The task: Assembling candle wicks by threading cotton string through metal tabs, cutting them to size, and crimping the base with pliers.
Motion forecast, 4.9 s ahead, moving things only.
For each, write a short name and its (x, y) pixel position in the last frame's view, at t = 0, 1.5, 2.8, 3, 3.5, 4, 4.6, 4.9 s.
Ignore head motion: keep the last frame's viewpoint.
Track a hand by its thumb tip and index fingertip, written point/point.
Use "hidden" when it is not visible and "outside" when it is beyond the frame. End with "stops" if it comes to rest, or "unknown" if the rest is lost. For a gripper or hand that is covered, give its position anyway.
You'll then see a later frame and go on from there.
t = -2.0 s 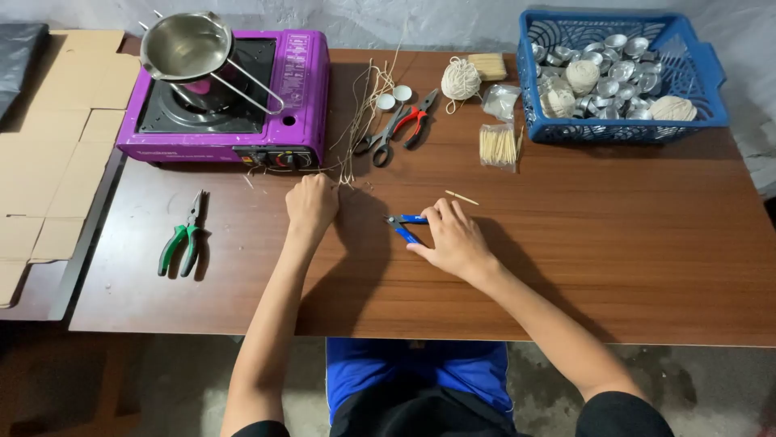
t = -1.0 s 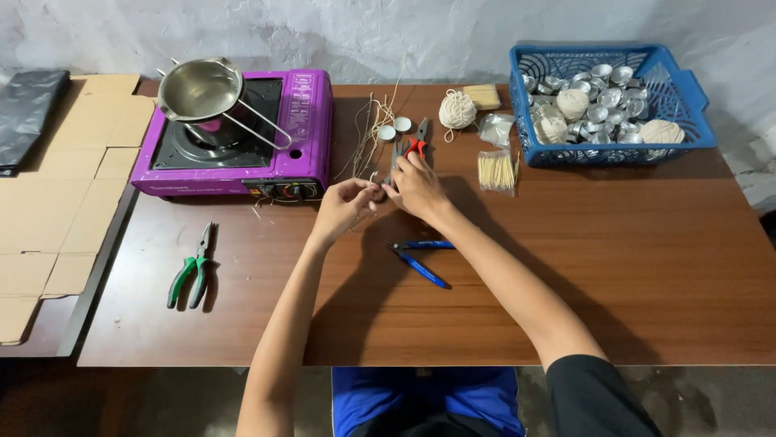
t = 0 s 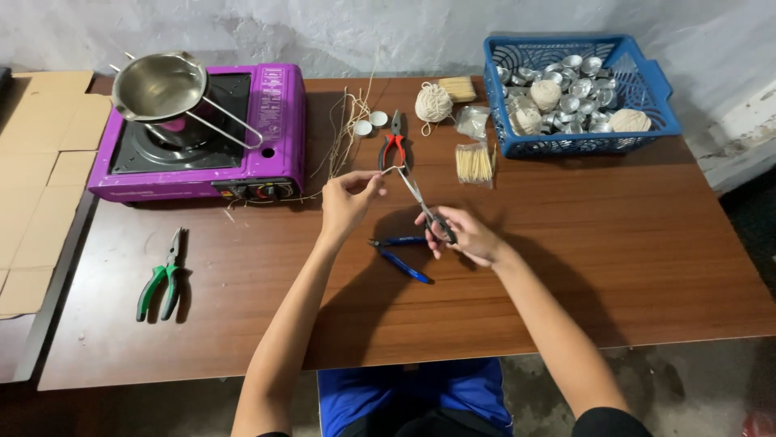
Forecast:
black-handled scissors: (426, 210) (425, 224) (472, 181) (470, 178) (467, 181) stops
length of waxed wick string: (387, 170) (409, 204) (329, 180) (332, 180) (341, 186) stops
left hand: (382, 180)/(384, 172) (407, 203)/(410, 204) (324, 181)/(328, 181) (326, 181)/(330, 181) (336, 187)/(339, 189) stops
right hand: (430, 224)/(421, 223) (417, 241)/(421, 244) (459, 195)/(475, 182) (457, 195)/(473, 182) (455, 197)/(468, 185) stops

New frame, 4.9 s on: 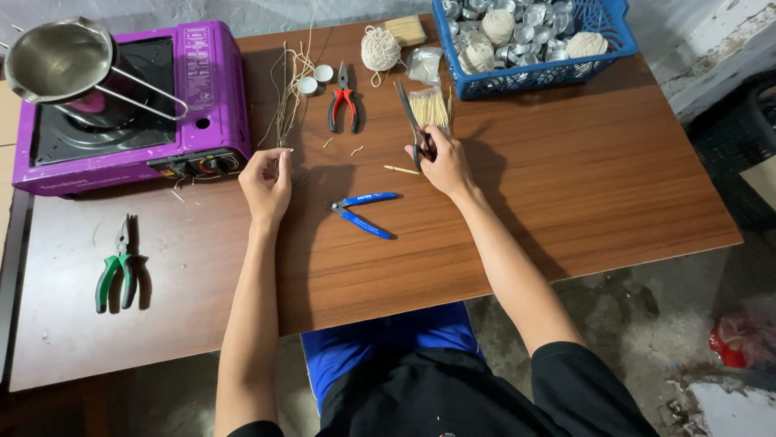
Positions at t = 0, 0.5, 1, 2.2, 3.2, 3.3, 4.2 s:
black-handled scissors: (417, 130) (415, 130) (413, 130) (401, 138) (414, 139) (412, 139) (395, 139)
wooden toothpick: (401, 170) (401, 170) (401, 170) (401, 170) (401, 170) (401, 170) (396, 152)
length of waxed wick string: (291, 151) (293, 151) (292, 150) (317, 154) hidden hidden (309, 168)
short wick piece: (356, 151) (356, 151) (356, 151) (356, 151) (357, 151) (357, 151) (371, 164)
left hand: (285, 151)/(288, 153) (286, 152)/(289, 154) (287, 152)/(290, 156) (310, 160)/(314, 159) (356, 150)/(348, 144) (355, 151)/(345, 147) (375, 163)/(374, 157)
right hand: (410, 149)/(420, 133) (409, 150)/(419, 134) (408, 150)/(417, 133) (388, 163)/(394, 146) (435, 160)/(426, 137) (433, 159)/(422, 137) (392, 154)/(395, 145)

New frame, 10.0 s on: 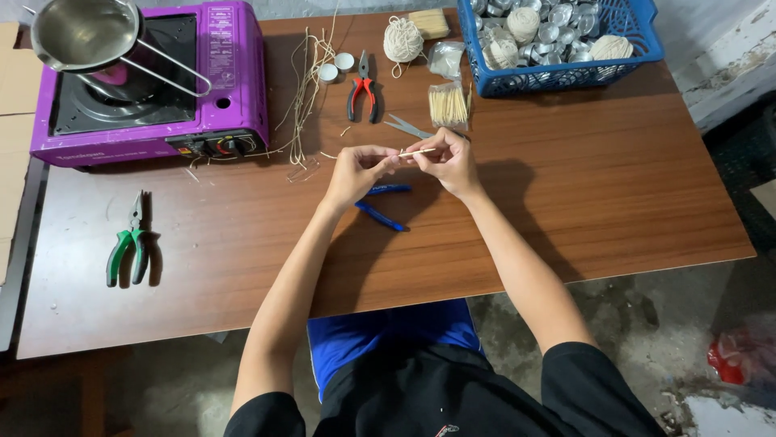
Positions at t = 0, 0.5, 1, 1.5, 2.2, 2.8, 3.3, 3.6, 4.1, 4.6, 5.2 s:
wooden toothpick: (417, 152) (417, 152) (417, 152) (417, 151) (403, 152) (402, 153) (401, 158) (403, 159) (410, 150) (405, 138) (410, 139)
left hand: (400, 160)/(401, 152) (402, 160)/(402, 153) (401, 160)/(401, 152) (402, 159)/(399, 149) (398, 158)/(394, 147) (399, 161)/(395, 149) (395, 163)/(393, 158) (396, 165)/(393, 159) (400, 163)/(401, 147) (397, 151)/(389, 138) (400, 155)/(391, 145)
right hand: (411, 156)/(420, 150) (411, 156)/(420, 150) (411, 156)/(420, 150) (410, 154)/(422, 151) (409, 153)/(410, 151) (406, 151)/(409, 152) (402, 154)/(404, 155) (400, 160)/(401, 158) (402, 158)/(409, 140) (408, 153)/(418, 135) (406, 149)/(406, 143)

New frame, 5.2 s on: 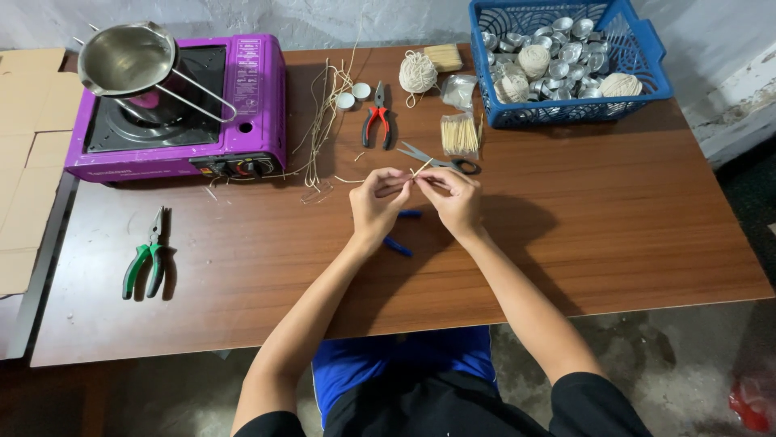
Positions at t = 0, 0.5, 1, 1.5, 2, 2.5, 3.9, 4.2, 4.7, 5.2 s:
wooden toothpick: (421, 169) (423, 170) (419, 174) (418, 185) (419, 187) (421, 182) (435, 185) (434, 185) (413, 175) (390, 169)
small metal tealight cup: hidden hidden hidden hidden hidden hidden hidden (579, 41) (454, 167) (398, 180)
short wick piece: (412, 172) (415, 174) (414, 175) hidden hidden hidden (430, 184) (430, 184) (408, 175) (384, 170)
left hand: (411, 183)/(402, 173) (412, 186)/(402, 177) (413, 187)/(402, 180) (409, 188)/(390, 179) (412, 190)/(396, 187) (411, 187)/(389, 183) (430, 189)/(419, 184) (427, 190)/(427, 185) (401, 181)/(392, 179) (374, 177)/(377, 172)
right hand: (417, 178)/(417, 172) (415, 177)/(419, 176) (418, 178)/(426, 172) (414, 191)/(410, 183) (414, 191)/(415, 186) (422, 189)/(418, 178) (548, 68)/(566, 66) (547, 66)/(567, 64) (446, 192)/(442, 170) (389, 233)/(397, 197)

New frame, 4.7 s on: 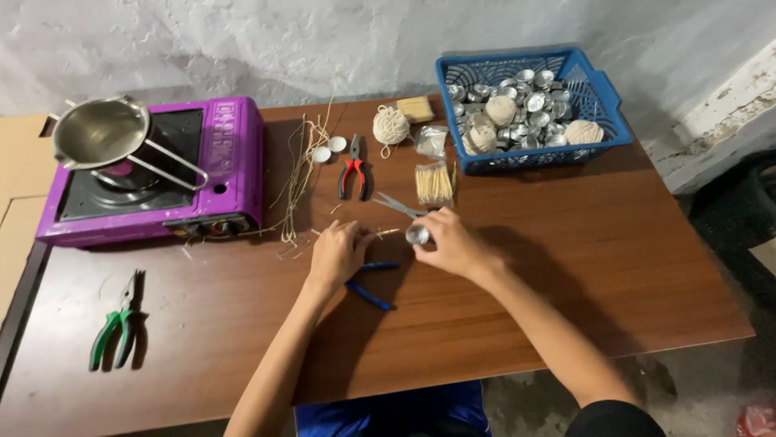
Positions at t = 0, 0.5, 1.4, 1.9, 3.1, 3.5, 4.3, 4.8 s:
blue-handled flush cutters: (369, 282) (359, 282) (468, 258) (476, 263) stops
wooden toothpick: (386, 232) (363, 227) (350, 219) (344, 214) (382, 244) (378, 243) stops
small metal tealight cup: (417, 234) (362, 249) (362, 249) (363, 244) (374, 257) stops
short wick piece: (381, 232) (356, 228) (344, 222) (337, 219) (382, 247) (379, 243) stops
left hand: (374, 238)/(365, 236) (347, 234)/(350, 230) (336, 231)/(336, 226) (330, 227)/(330, 225) (376, 250)/(376, 242) (374, 248)/(375, 245) stops
right hand: (417, 249)/(413, 227) (362, 292)/(369, 255) (462, 266)/(473, 235) (363, 253)/(365, 229) (386, 246)/(384, 244) (385, 242)/(380, 243) (381, 246)/(375, 244) (379, 244)/(374, 240)

